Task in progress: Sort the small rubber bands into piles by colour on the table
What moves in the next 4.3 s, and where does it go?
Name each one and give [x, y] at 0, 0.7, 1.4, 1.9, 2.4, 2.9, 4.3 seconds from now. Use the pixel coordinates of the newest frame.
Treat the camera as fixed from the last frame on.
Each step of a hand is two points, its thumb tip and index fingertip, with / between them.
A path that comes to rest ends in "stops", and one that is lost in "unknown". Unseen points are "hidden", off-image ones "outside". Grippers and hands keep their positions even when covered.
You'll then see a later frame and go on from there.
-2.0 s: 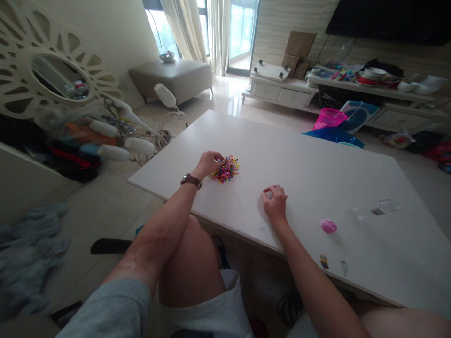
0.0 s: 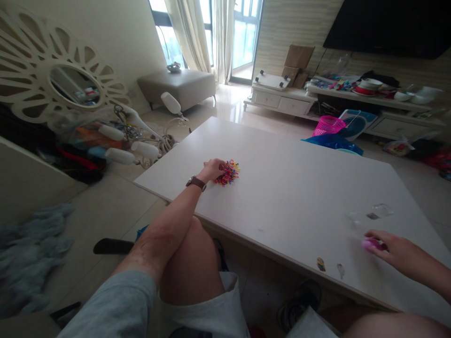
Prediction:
pink egg-shaped plastic object: [371, 244] [378, 249] [381, 250] stops
left hand: [224, 172]/[226, 170] [225, 172]/[225, 170] [225, 171]/[225, 169] [223, 175]/[224, 174] [224, 170]/[222, 170] [228, 167]/[226, 166] [235, 168]/[231, 169]
right hand: [362, 244]/[363, 241] [370, 244]/[371, 244] [317, 222]/[310, 214] [299, 235]/[292, 232] [301, 237]/[293, 234] [300, 237]/[292, 234] [299, 240]/[289, 237]

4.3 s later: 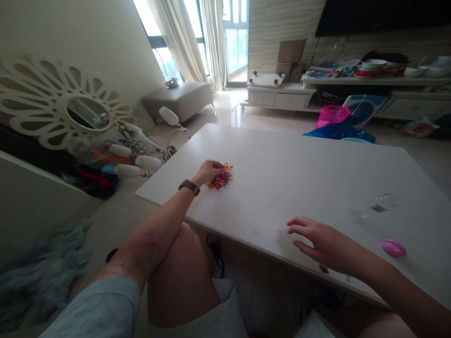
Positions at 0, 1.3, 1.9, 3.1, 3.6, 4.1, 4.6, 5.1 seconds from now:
small pink rubber band: hidden [243, 177] [256, 177] stops
left hand: [228, 170]/[226, 172] [242, 178]/[242, 178] [256, 176]/[256, 176] [228, 172]/[226, 173] [225, 166]/[221, 165] [220, 177]/[221, 177] [215, 177]/[218, 178] [217, 179]/[220, 178]
right hand: [297, 241]/[287, 238] [294, 243]/[285, 240] [294, 244]/[284, 240] [295, 247]/[285, 241] [294, 249]/[286, 244] stops

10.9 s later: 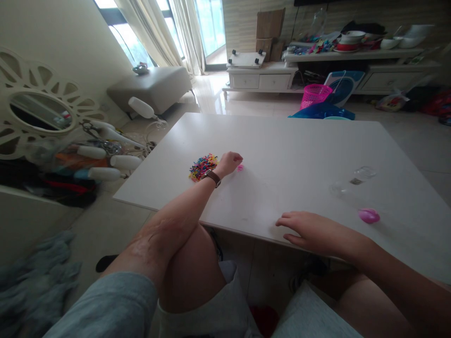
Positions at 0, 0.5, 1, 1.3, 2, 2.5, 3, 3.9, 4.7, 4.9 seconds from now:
left hand: [240, 162]/[243, 161] [239, 170]/[243, 166] [220, 155]/[223, 151] [210, 169]/[211, 167] [207, 168]/[209, 168] [206, 161]/[204, 160] [206, 162]/[203, 161] [211, 172]/[210, 170] [204, 177]/[206, 174] [205, 175]/[208, 171]

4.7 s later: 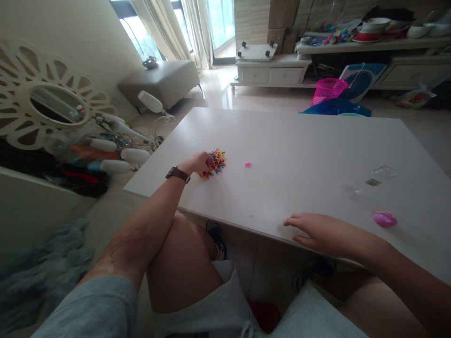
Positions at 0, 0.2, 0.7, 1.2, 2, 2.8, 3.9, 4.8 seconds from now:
left hand: [211, 172]/[213, 169] [212, 171]/[215, 167] [210, 169]/[215, 168] [210, 166]/[215, 164] [213, 168]/[217, 166] [209, 167]/[215, 166] [245, 178]/[249, 174] [243, 179]/[249, 177]

